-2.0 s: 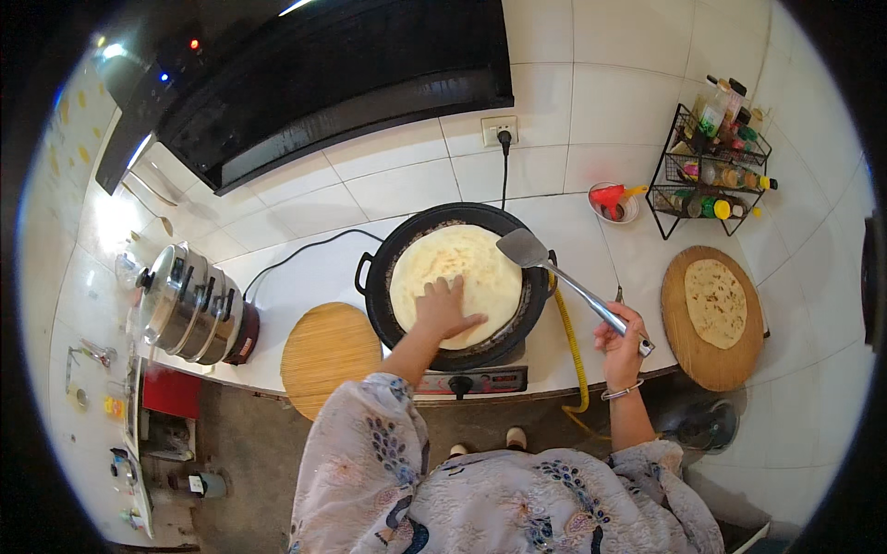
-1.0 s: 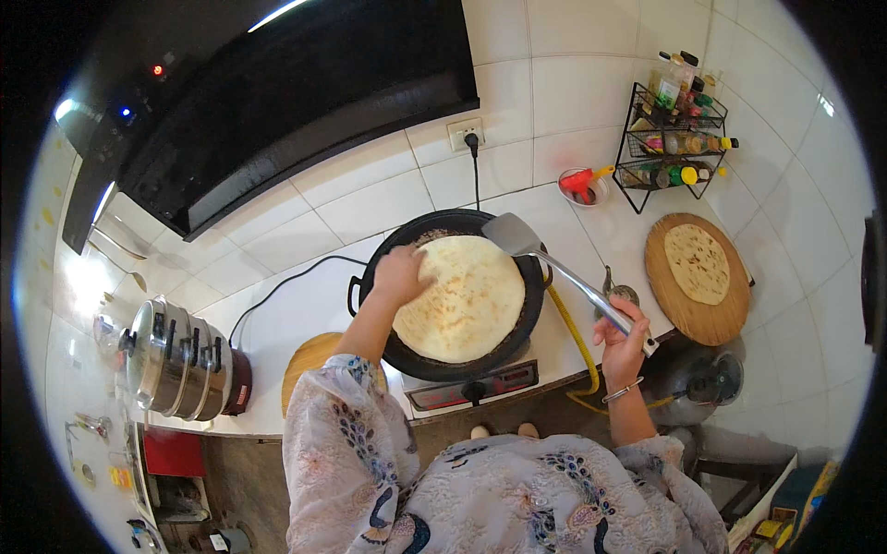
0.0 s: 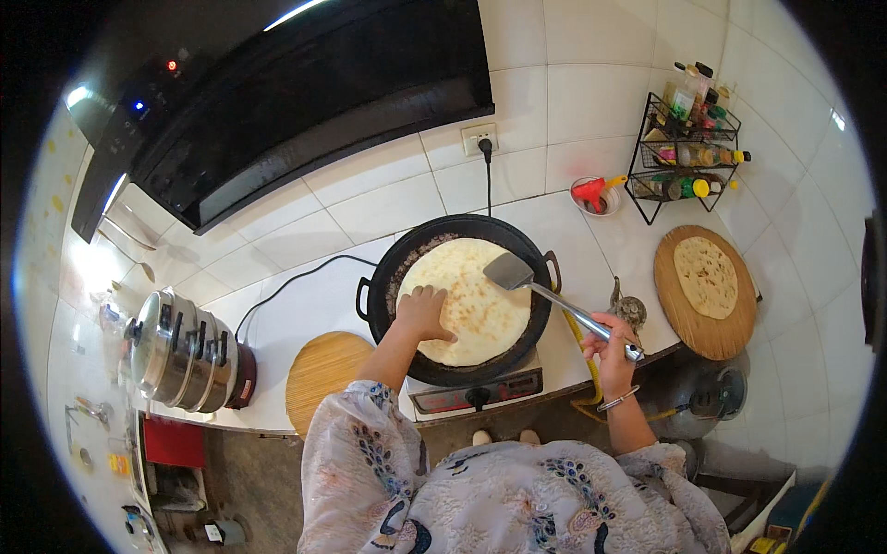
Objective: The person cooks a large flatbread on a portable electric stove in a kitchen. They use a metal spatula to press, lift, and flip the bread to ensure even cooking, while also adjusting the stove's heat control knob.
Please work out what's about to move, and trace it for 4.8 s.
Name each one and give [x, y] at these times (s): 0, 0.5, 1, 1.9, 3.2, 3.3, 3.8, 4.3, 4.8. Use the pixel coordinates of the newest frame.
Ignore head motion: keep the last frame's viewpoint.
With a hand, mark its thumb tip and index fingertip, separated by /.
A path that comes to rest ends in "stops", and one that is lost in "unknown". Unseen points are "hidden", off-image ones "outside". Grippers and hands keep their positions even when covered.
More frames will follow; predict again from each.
long-handled metal spatula: [561, 302] [547, 290] [545, 310] [533, 328] [532, 318] [532, 331] [540, 319] [561, 307] [532, 284]
left hand: [454, 339]/[444, 293] [418, 319]/[409, 302] [432, 333]/[421, 315] [442, 313]/[428, 320] [421, 312]/[422, 296] [424, 303]/[424, 296] [425, 309]/[422, 298] [432, 332]/[424, 318] [449, 345]/[441, 339]
right hand: [620, 323]/[595, 315] [600, 305]/[580, 300] [576, 352]/[573, 325] [559, 387]/[558, 372] [563, 323]/[569, 312] [552, 330]/[558, 326] [566, 314]/[563, 320] [601, 314]/[594, 310] [557, 293]/[552, 287]

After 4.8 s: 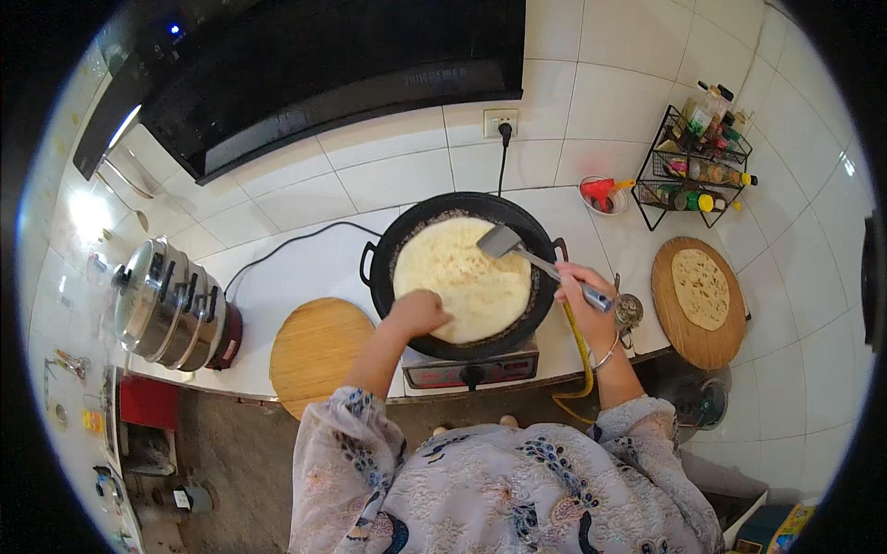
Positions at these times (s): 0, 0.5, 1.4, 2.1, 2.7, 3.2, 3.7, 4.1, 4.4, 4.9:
long-handled metal spatula: [543, 266] [557, 288] [545, 274] [564, 301] [567, 299] [552, 267] [565, 299] [570, 294] [564, 295] [572, 291]
left hand: [448, 321]/[439, 315] [421, 302]/[414, 294] [462, 317]/[427, 282] [423, 306]/[416, 292] [424, 293]/[419, 279] [458, 328]/[453, 321] [422, 297]/[418, 293] [421, 292]/[418, 285] [424, 294]/[421, 287] [415, 295]/[418, 285]
right hand: [567, 277]/[562, 272] [585, 297]/[579, 291] [570, 290]/[566, 284] [601, 300]/[594, 302] [602, 308]/[595, 304] [581, 279]/[576, 275] [589, 306]/[586, 301] [602, 306]/[596, 303] [592, 306]/[588, 304] [609, 306]/[603, 304]

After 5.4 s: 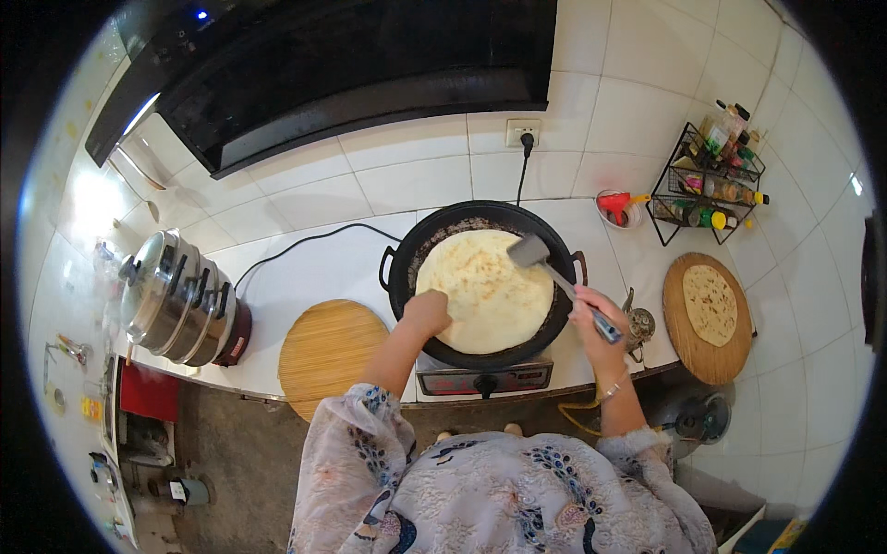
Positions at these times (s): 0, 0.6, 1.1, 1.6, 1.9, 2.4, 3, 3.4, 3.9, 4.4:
long-handled metal spatula: [561, 283] [583, 326] [584, 284] [598, 336] [578, 322] [577, 298] [590, 325] [577, 328] [586, 323] [584, 313]
left hand: [445, 317]/[439, 311] [439, 311]/[432, 292] [459, 314]/[446, 304] [455, 286]/[454, 266] [463, 286]/[458, 267] [418, 268]/[417, 262] [436, 309]/[427, 322] [425, 325]/[424, 317] [445, 315]/[438, 318] [413, 335]/[411, 334]
right hand: [585, 307]/[583, 299] [613, 331]/[608, 329] [610, 310]/[607, 305] [625, 353]/[622, 350] [590, 342]/[592, 334] [593, 326]/[593, 317] [615, 353]/[614, 345] [607, 347]/[604, 342] [624, 343]/[617, 339] [627, 333]/[617, 319]

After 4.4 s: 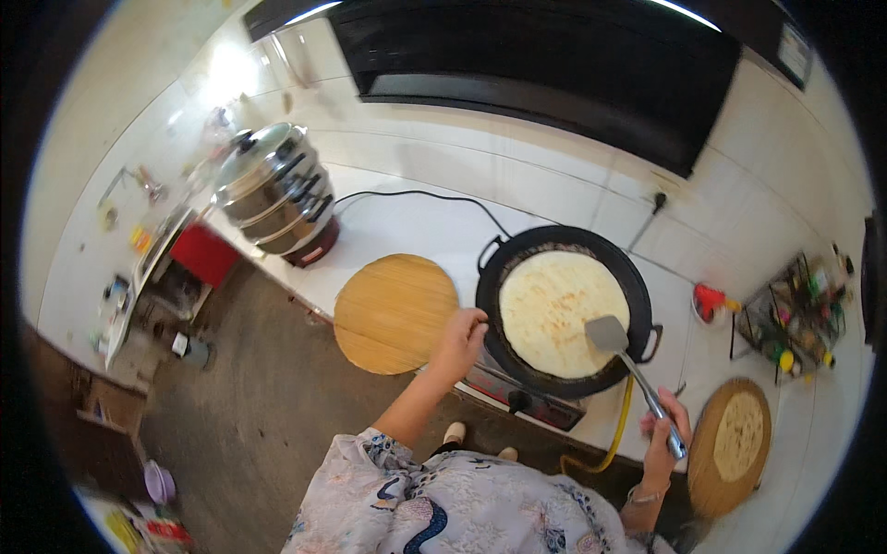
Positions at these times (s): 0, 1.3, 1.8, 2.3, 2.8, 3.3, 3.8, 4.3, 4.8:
long-handled metal spatula: [639, 379] [622, 328] [638, 394] [632, 364] [643, 398] [634, 378] [643, 386] [633, 414] [633, 409]
left hand: [483, 323]/[482, 321] [526, 352]/[523, 336] [518, 299]/[516, 285] [513, 327]/[511, 316] [516, 285]/[515, 281] [512, 309]/[509, 305] [517, 299]/[520, 288] [533, 257]/[538, 249] [540, 271]/[536, 265]
right hand: [665, 417]/[662, 400] [627, 355]/[628, 350] [664, 427]/[657, 416] [640, 391]/[643, 382] [659, 435]/[660, 429] [642, 403]/[643, 396] [659, 416]/[659, 411] [646, 449]/[648, 441] [651, 447]/[654, 440]

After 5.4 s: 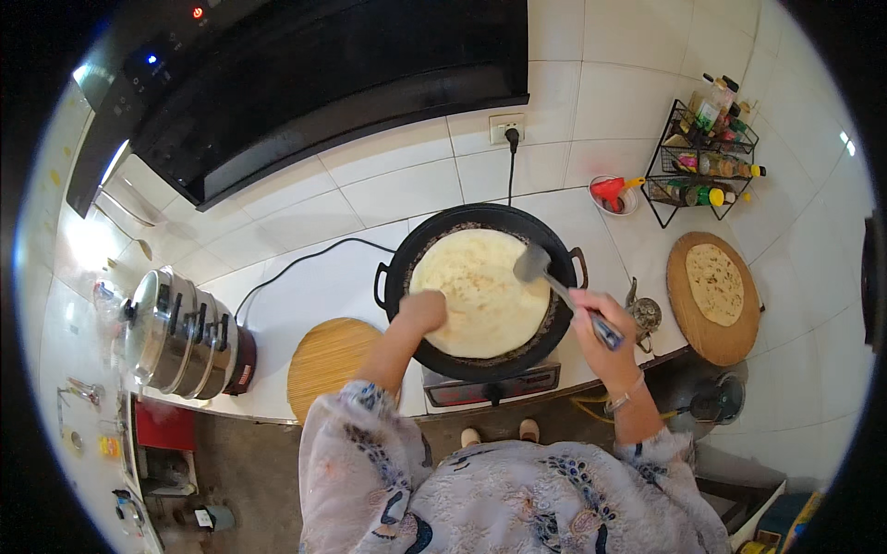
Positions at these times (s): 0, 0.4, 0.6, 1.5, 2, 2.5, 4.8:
long-handled metal spatula: [564, 292] [573, 307] [591, 331] [593, 310] [596, 329] [574, 314] [599, 343]
left hand: [436, 310]/[434, 313] [421, 289]/[420, 286] [428, 285]/[427, 280] [409, 279]/[415, 275] [426, 285]/[430, 277] [431, 316]/[431, 309] [434, 295]/[432, 285]
right hand: [579, 313]/[578, 302] [602, 329]/[599, 318] [627, 348]/[623, 342] [629, 333]/[625, 324] [633, 354]/[629, 345] [603, 329]/[601, 321] [638, 360]/[632, 353]

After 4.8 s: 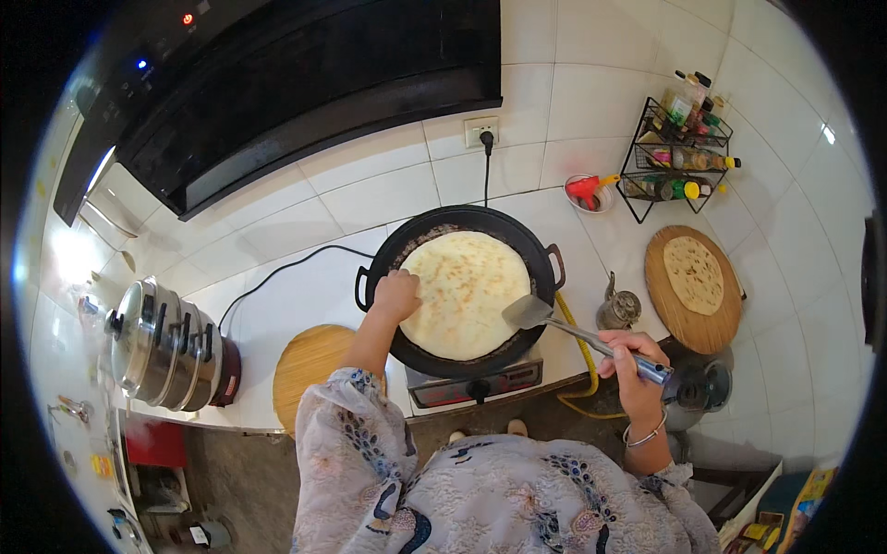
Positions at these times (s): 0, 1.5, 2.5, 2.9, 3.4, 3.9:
long-handled metal spatula: [579, 334] [561, 289] [565, 284] [585, 303] [586, 314] [548, 295]
left hand: [414, 298]/[412, 288] [452, 330]/[431, 326] [450, 332]/[441, 318] [424, 304]/[416, 283] [411, 280]/[405, 264] [435, 332]/[421, 320]
right hand: [618, 348]/[613, 342] [582, 311]/[581, 303] [600, 300]/[594, 294] [635, 322]/[626, 317] [634, 332]/[626, 328] [568, 298]/[563, 294]

